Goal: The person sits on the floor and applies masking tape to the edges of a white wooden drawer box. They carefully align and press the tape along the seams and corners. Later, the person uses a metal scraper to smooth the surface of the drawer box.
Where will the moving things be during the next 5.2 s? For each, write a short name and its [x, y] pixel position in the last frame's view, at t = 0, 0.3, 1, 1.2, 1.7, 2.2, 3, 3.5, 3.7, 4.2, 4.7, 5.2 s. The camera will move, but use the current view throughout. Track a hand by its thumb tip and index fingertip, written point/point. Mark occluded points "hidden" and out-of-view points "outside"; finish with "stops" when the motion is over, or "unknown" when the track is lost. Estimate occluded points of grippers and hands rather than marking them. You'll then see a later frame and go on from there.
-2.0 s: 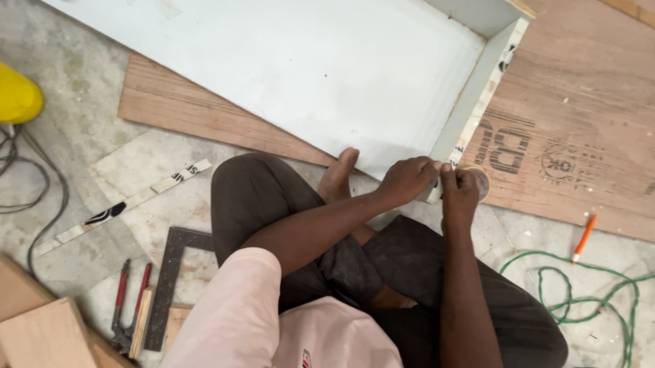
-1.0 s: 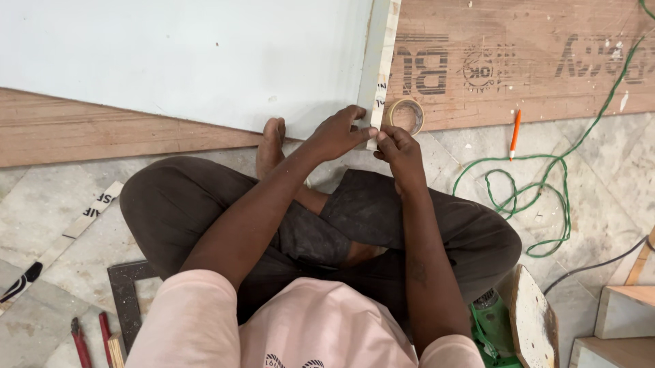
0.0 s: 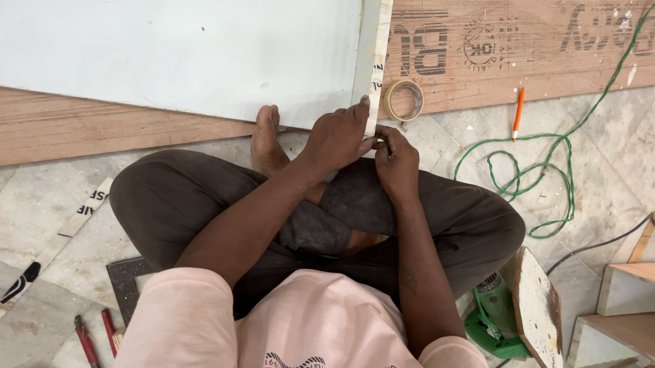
left hand: [370, 143]/[362, 100] [368, 140]/[368, 97] [354, 142]/[372, 100] [360, 140]/[374, 105] [363, 135]/[370, 107] [369, 139]/[375, 103] [377, 146]/[376, 96] [364, 140]/[375, 104] [356, 136]/[375, 100] [372, 148]/[376, 90] [370, 143]/[380, 97] [366, 143]/[381, 98]

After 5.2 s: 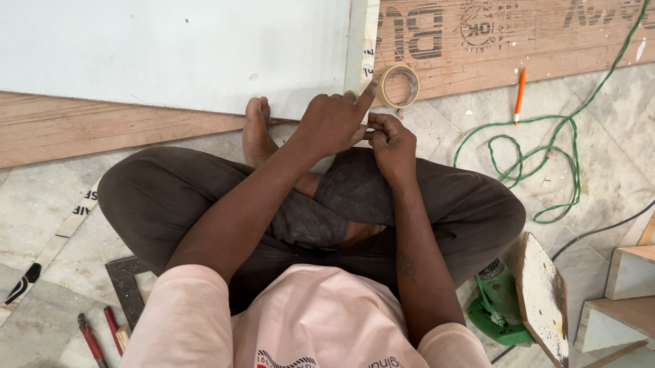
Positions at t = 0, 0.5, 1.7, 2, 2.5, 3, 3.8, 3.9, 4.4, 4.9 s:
left hand: [359, 130]/[372, 83] [361, 129]/[371, 80] [364, 129]/[376, 82] [360, 129]/[377, 85] [355, 129]/[357, 75] [357, 121]/[344, 94] [373, 143]/[358, 113] [377, 146]/[366, 107] [382, 146]/[381, 120] [382, 153]/[377, 124]
right hand: [379, 135]/[371, 116] [379, 134]/[369, 116] [379, 132]/[369, 114] [379, 132]/[369, 114] [380, 128]/[372, 112] [376, 123]/[369, 113] [395, 136]/[368, 119] [397, 136]/[362, 117] [395, 145]/[371, 142] [391, 155]/[373, 133]

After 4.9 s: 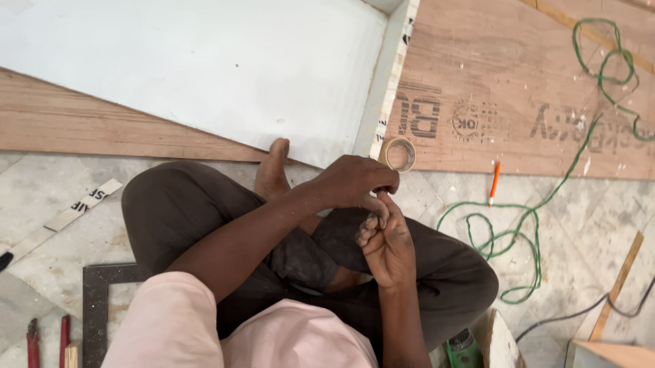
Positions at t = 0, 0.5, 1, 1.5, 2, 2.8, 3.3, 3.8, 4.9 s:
masking tape roll: [398, 154] [398, 154] [398, 154] [398, 154] [398, 154] [386, 150] [427, 122] [394, 128] [398, 137]
left hand: [387, 215]/[386, 190] [391, 217]/[388, 194] [396, 211]/[409, 185] [376, 217]/[419, 192] [380, 222]/[389, 192] [347, 142]/[345, 146] [382, 150]/[382, 136] [427, 172]/[408, 164] [427, 182]/[415, 171]
right hand: [396, 218]/[380, 197] [409, 202]/[387, 203] [394, 194]/[389, 195] [386, 200]/[366, 193] [382, 187]/[364, 188] [381, 165]/[386, 161] [430, 157]/[425, 147] [445, 169]/[447, 162] [443, 177]/[456, 173]

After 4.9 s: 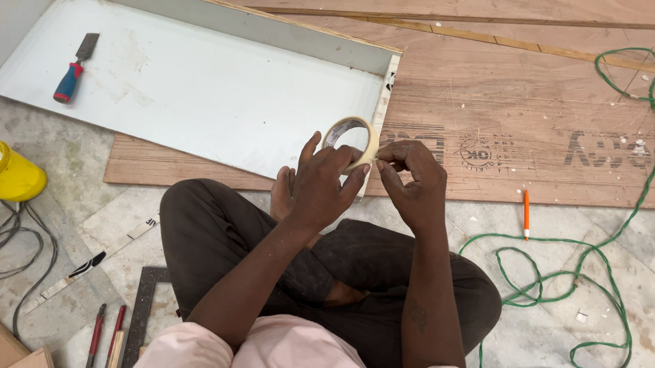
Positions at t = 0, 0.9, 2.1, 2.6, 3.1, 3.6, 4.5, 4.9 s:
masking tape roll: [350, 144] [340, 136] [346, 148] [358, 160] [349, 168] [350, 169] [354, 174] [350, 174]
left hand: [367, 169]/[359, 163] [354, 167]/[353, 154] [365, 176]/[361, 169] [361, 175]/[360, 171] [353, 180]/[353, 176] [355, 183]/[355, 178] [363, 192]/[357, 188] [360, 191]/[355, 188]
right hand: [378, 161]/[383, 154] [364, 158]/[374, 142] [378, 167]/[382, 166] [430, 150]/[436, 150] [500, 156]/[485, 165] [490, 153]/[490, 158] [491, 163]/[515, 153] [493, 154]/[493, 151]

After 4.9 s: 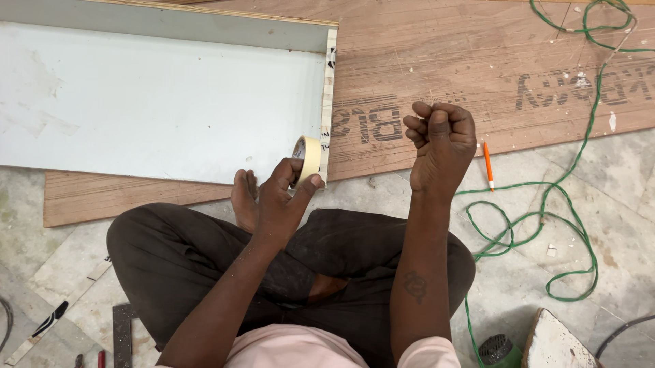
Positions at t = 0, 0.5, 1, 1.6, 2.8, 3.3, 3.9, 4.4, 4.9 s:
masking tape roll: [306, 162] [305, 162] [305, 162] [291, 151] [314, 114] [321, 128] [331, 119] [328, 144] [406, 130]
left hand: [318, 177]/[313, 174] [317, 177]/[313, 174] [317, 179]/[312, 176] [307, 167]/[300, 161] [336, 126]/[330, 121] [333, 132]/[332, 135] [332, 141]/[327, 112] [319, 165]/[316, 139] [215, 180]/[221, 177]
right hand: [439, 108]/[439, 104] [427, 114]/[427, 112] [419, 114]/[420, 110] [442, 106]/[449, 92] [468, 88]/[458, 89] [440, 84]/[453, 75] [339, 130]/[337, 116] [328, 131]/[332, 152] [388, 136]/[407, 121]

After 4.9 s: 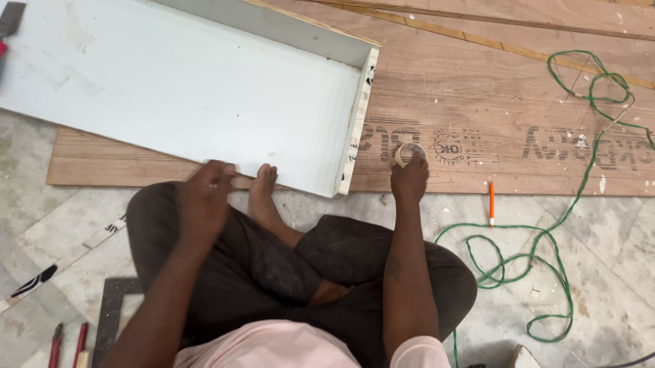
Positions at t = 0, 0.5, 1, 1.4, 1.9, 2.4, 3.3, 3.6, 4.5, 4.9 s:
white wooden drawer box: [174, 82] [174, 82] [174, 82] [174, 82] [174, 82] [174, 82] [178, 147] [179, 147] [144, 124] [144, 124]
left hand: [227, 173]/[232, 171] [175, 233]/[171, 226] [251, 255]/[250, 249] [170, 216]/[141, 210] [170, 212]/[134, 207] [180, 236]/[147, 234] [367, 216]/[320, 186] [365, 190]/[350, 183] [230, 167]/[207, 152] [120, 204]/[94, 190]
right hand: [395, 160]/[416, 150] [413, 133]/[416, 125] [426, 136]/[437, 126] [414, 135]/[429, 126] [371, 56]/[382, 42] [369, 91]/[375, 72] [360, 109]/[368, 100] [359, 107]/[367, 98] [296, 213]/[260, 174] [284, 222]/[253, 176]

